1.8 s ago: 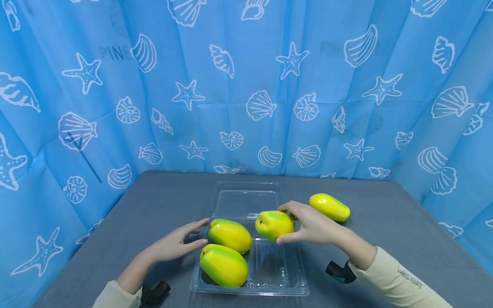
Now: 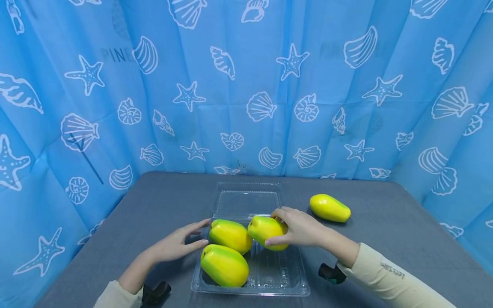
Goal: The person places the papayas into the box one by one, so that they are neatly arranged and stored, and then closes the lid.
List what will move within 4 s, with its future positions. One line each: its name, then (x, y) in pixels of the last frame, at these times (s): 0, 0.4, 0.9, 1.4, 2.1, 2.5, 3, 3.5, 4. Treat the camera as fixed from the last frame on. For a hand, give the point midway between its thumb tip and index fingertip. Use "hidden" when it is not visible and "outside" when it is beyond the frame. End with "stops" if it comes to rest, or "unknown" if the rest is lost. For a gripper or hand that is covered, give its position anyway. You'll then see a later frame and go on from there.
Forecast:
right hand: (272, 231) (270, 233) (269, 235) (270, 236) (269, 236) (273, 232) (293, 222) (313, 213) (336, 200)

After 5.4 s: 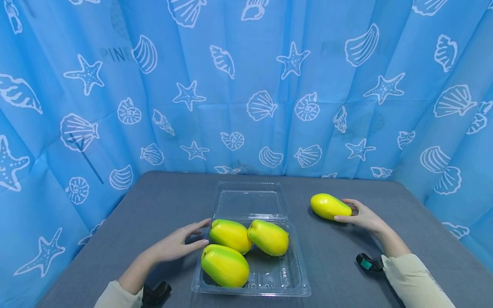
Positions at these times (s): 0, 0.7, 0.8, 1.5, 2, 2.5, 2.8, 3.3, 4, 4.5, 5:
yellow-green papaya: (330, 207) (331, 207) (331, 207) (330, 207) (331, 202) (330, 196) (329, 195) (328, 193) (325, 193) (322, 194) (319, 196)
right hand: (345, 208) (344, 210) (344, 210) (343, 210) (343, 205) (343, 198) (342, 195) (340, 193) (337, 190) (336, 191) (334, 192)

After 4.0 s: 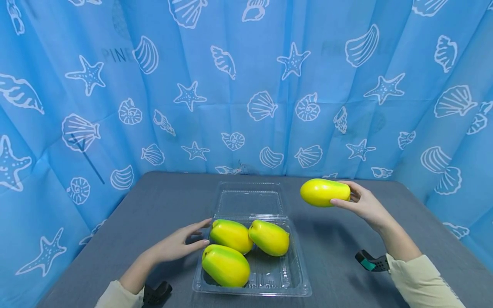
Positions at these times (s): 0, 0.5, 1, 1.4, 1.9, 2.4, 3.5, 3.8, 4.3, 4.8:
yellow-green papaya: (325, 193) (323, 194) (319, 196) (318, 196) (315, 201) (311, 207) (299, 224) (296, 230) (292, 237) (287, 245)
right hand: (338, 190) (336, 191) (334, 192) (333, 193) (328, 197) (323, 199) (308, 212) (305, 217) (300, 225) (293, 233)

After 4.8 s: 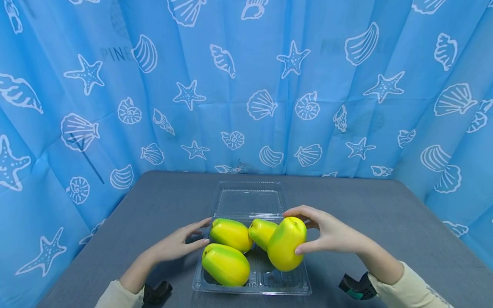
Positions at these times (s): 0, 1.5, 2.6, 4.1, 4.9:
yellow-green papaya: (287, 244) (280, 263) (272, 267) stops
right hand: (293, 232) (278, 253) (268, 257) (267, 256) (293, 207)

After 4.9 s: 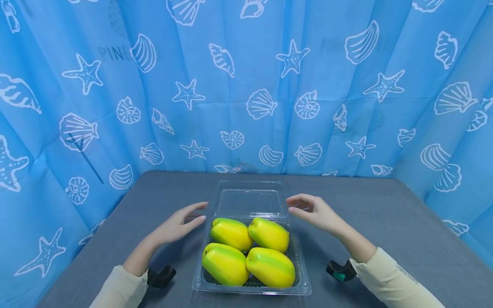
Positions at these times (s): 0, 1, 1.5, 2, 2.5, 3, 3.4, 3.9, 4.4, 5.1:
clear plastic box's hinged lid: (250, 199) (250, 199) (250, 199) (251, 194) (252, 187) (252, 182) (253, 182) (252, 180) (254, 181) (254, 185)
left hand: (212, 211) (216, 201) (217, 200) (217, 197) (216, 194) (216, 192) (215, 189) (214, 187) (213, 186) (210, 189)
right hand: (293, 207) (295, 201) (293, 200) (294, 198) (295, 194) (296, 193) (298, 192) (298, 191) (301, 192) (305, 192)

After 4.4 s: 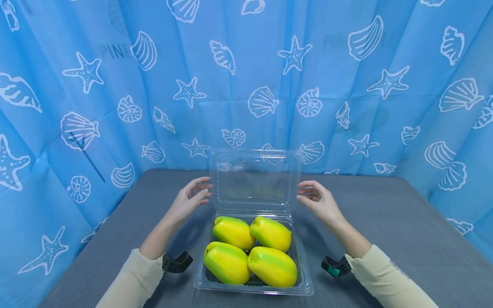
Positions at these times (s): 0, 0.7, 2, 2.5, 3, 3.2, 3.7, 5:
clear plastic box's hinged lid: (255, 181) (256, 184) (254, 195) (255, 204) (253, 215) (253, 218) (254, 227) (253, 249)
left hand: (214, 185) (211, 188) (207, 195) (207, 200) (206, 212) (206, 215) (207, 222) (207, 263)
right hand: (303, 191) (307, 190) (309, 198) (309, 207) (313, 220) (313, 222) (314, 234) (316, 270)

